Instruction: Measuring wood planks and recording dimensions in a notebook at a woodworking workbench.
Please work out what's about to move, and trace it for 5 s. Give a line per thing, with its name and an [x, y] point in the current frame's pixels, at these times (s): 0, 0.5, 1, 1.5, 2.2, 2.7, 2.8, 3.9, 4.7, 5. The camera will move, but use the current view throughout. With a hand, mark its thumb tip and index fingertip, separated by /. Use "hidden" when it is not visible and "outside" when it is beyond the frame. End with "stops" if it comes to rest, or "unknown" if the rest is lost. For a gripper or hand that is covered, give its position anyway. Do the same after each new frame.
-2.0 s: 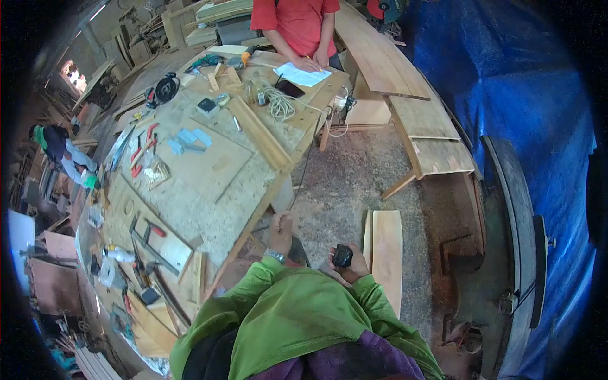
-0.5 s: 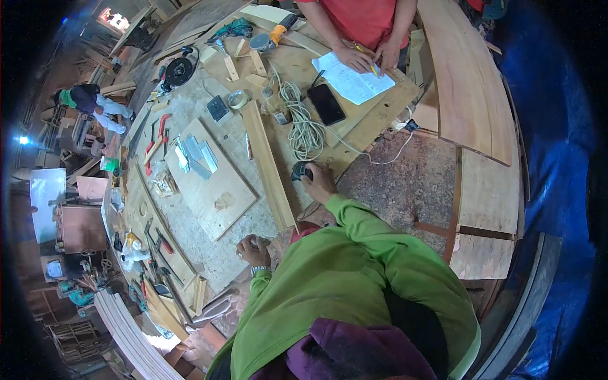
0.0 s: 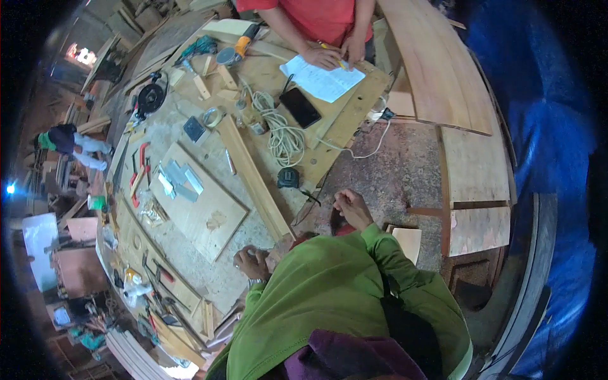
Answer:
left hand: [260, 251]/[251, 248] [269, 254]/[258, 243] [270, 253]/[258, 241] [270, 253]/[258, 241] [275, 188]/[253, 173] [269, 192]/[252, 175] [267, 194]/[250, 176] [269, 202]/[248, 184] stops
right hand: [339, 194]/[338, 198] [361, 268]/[364, 259] [351, 318]/[353, 299] [354, 313]/[345, 289] [369, 291]/[364, 262] [379, 247]/[362, 218] [353, 184]/[347, 157] [324, 85]/[333, 84] [317, 86]/[327, 84] [325, 86]/[328, 84]

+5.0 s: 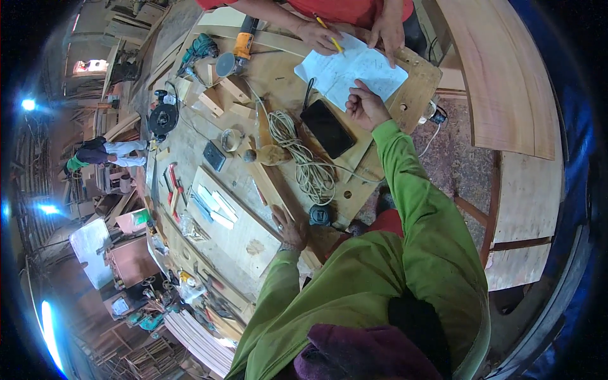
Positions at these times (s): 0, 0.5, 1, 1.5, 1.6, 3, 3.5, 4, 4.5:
right hand: [353, 89]/[357, 81] [362, 90]/[365, 77] [359, 83]/[361, 72] [396, 85]/[399, 70] [393, 86]/[394, 71] [376, 94]/[371, 81] [376, 92]/[374, 79] [376, 90]/[374, 77] [375, 92]/[370, 69]

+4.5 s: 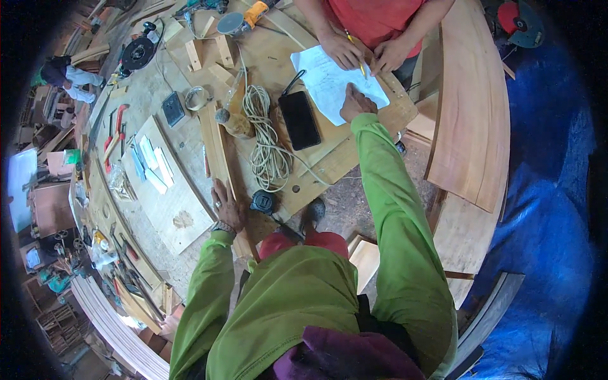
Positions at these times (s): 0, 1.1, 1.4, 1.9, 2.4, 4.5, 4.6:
right hand: [353, 105]/[357, 84] [352, 106]/[357, 87] [353, 105]/[347, 87] [355, 105]/[343, 90] [352, 106]/[359, 83] stops

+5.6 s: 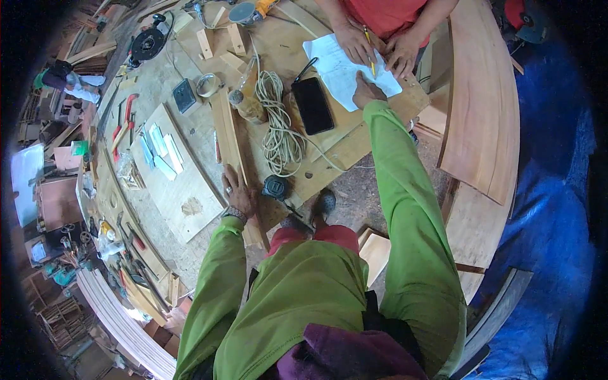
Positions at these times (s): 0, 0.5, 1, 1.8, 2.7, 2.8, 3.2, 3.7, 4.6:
left hand: [255, 190]/[239, 165] [255, 188]/[239, 163] [257, 185]/[237, 164] [254, 187]/[235, 163] [249, 195]/[233, 173] stops
right hand: [364, 91]/[365, 72] [362, 88]/[356, 79] [462, 130]/[481, 129] [453, 146]/[471, 149] [421, 122]/[428, 107] [403, 106]/[403, 90] [379, 86]/[373, 78] [451, 80]/[454, 69] [471, 116]/[486, 116]

